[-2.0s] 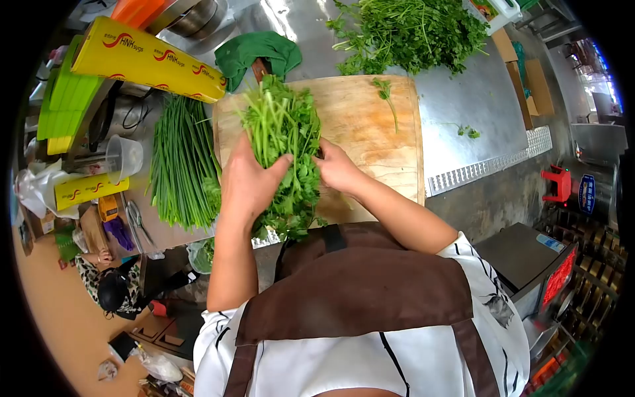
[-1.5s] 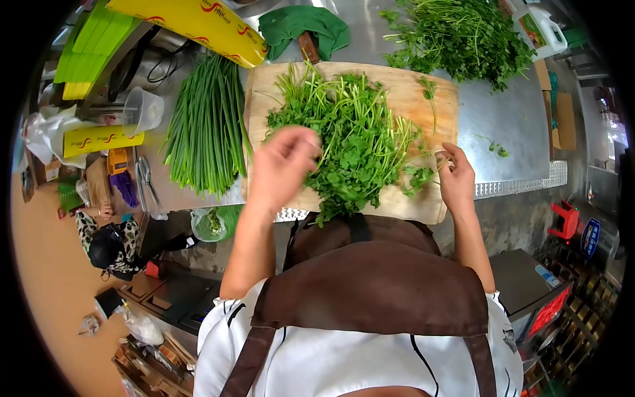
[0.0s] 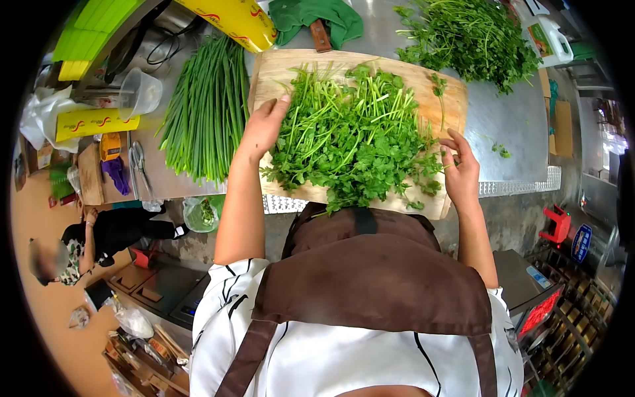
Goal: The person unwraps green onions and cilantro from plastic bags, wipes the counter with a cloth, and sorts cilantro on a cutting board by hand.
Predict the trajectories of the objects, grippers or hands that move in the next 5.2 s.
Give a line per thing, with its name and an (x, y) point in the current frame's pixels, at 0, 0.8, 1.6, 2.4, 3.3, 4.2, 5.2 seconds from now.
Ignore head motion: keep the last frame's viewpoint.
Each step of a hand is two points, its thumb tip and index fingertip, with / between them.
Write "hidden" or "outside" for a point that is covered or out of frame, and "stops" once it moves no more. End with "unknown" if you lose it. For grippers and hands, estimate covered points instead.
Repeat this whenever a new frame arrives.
bunch of cilantro: (349, 137) (362, 138) (353, 134) (367, 129) (374, 138) (353, 130) (353, 148)
handful of cilantro scraps: hidden hidden hidden (433, 160) (493, 161) (396, 184) (421, 189)
left hand: (287, 95)/(276, 98) (317, 122)/(291, 109) (288, 127)/(268, 112) (401, 143)/(408, 111) (331, 113)/(306, 94) (381, 182)/(378, 131) (332, 219)/(343, 213)
right hand: (446, 151)/(449, 132) (430, 143)/(430, 140) (403, 123)/(401, 120) (427, 126)/(424, 123) (490, 131)/(485, 131) (396, 169)/(390, 163) (418, 163)/(410, 146)

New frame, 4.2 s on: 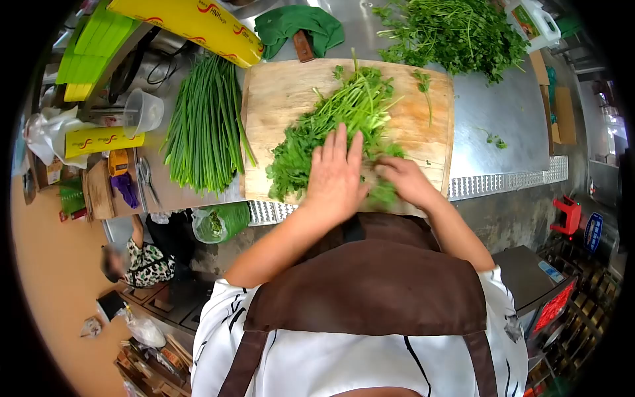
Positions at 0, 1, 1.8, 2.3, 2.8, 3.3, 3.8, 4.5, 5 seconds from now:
bunch of cilantro: (335, 134) (337, 151) (337, 151) (337, 151) (333, 161) (327, 158) (336, 155) (333, 145) (336, 144)
handful of cilantro scraps: (385, 184) (402, 186) (321, 249) (291, 246) (242, 260) (238, 261) (243, 246) (242, 250) (235, 241)
left hand: (365, 182)/(356, 132) (313, 220)/(325, 214) (368, 269)/(294, 204) (312, 238)/(316, 214) (251, 251)/(253, 240) (247, 253)/(249, 246) (254, 236)/(258, 229) (256, 240)/(260, 234) (248, 233)/(255, 231)
right hand: (382, 169)/(377, 163) (398, 159)/(387, 143) (308, 226)/(308, 230) (320, 273)/(304, 235) (333, 110)/(312, 104) (337, 97)/(309, 85) (386, 167)/(363, 159) (379, 145)/(361, 136) (393, 148)/(378, 133)

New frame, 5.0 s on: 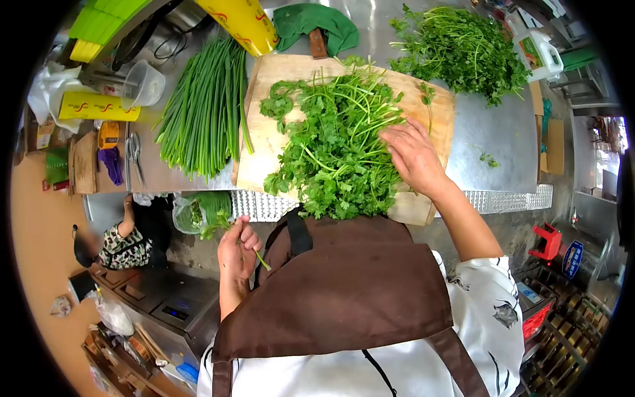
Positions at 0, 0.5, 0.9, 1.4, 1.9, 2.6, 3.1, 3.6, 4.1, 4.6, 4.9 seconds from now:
bunch of cilantro: (337, 142) (343, 148) (343, 148) (343, 148) (343, 148) (343, 148) (343, 148) (343, 148) (343, 148) (343, 148) (350, 147)
handful of cilantro scraps: (224, 226) (232, 218) (229, 220) (247, 192) (278, 196) (266, 179) (197, 239) (166, 234) hidden hidden hidden
left hand: (237, 220)/(245, 220) (243, 213)/(257, 220) (249, 216)/(260, 222) (255, 193)/(275, 188) (284, 200)/(292, 180) (260, 167)/(265, 147) (200, 237)/(210, 230) (155, 229)/(166, 232) (132, 217)/(126, 211) (318, 53)/(300, 46) (377, 88)/(348, 72)
right hand: (395, 151)/(383, 135) (419, 115)/(418, 102) (352, 72)/(354, 69) (377, 70)/(368, 70) (355, 87)/(357, 79) (298, 123)/(295, 120) (354, 158)/(347, 137) (335, 157)/(335, 141) (420, 195)/(415, 197) (414, 205)/(409, 210) (386, 164)/(390, 159)

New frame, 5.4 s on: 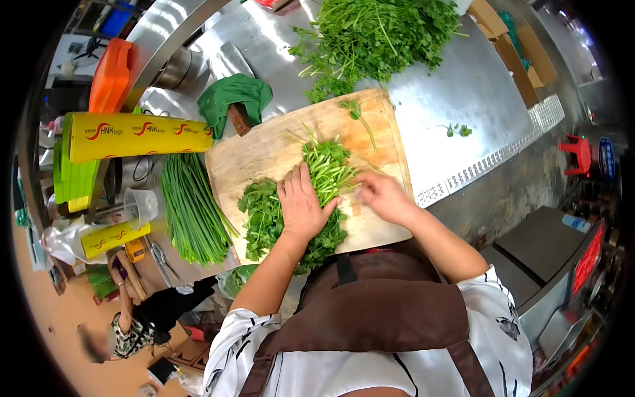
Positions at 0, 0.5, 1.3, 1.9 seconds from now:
single long cilantro sprig: (356, 114) (377, 84) hidden hidden
cleaver with wooden handle: (233, 94) (233, 94) (221, 95) (252, 103)
green cloth: (234, 96) (234, 96) (228, 82) (271, 140)
left hand: (335, 197)/(303, 163) (326, 197)/(287, 152) (222, 93)/(225, 93) (277, 148)/(283, 143)
right hand: (352, 200)/(347, 188) (385, 91)/(385, 85) (350, 146)/(347, 140) (264, 181)/(267, 173)

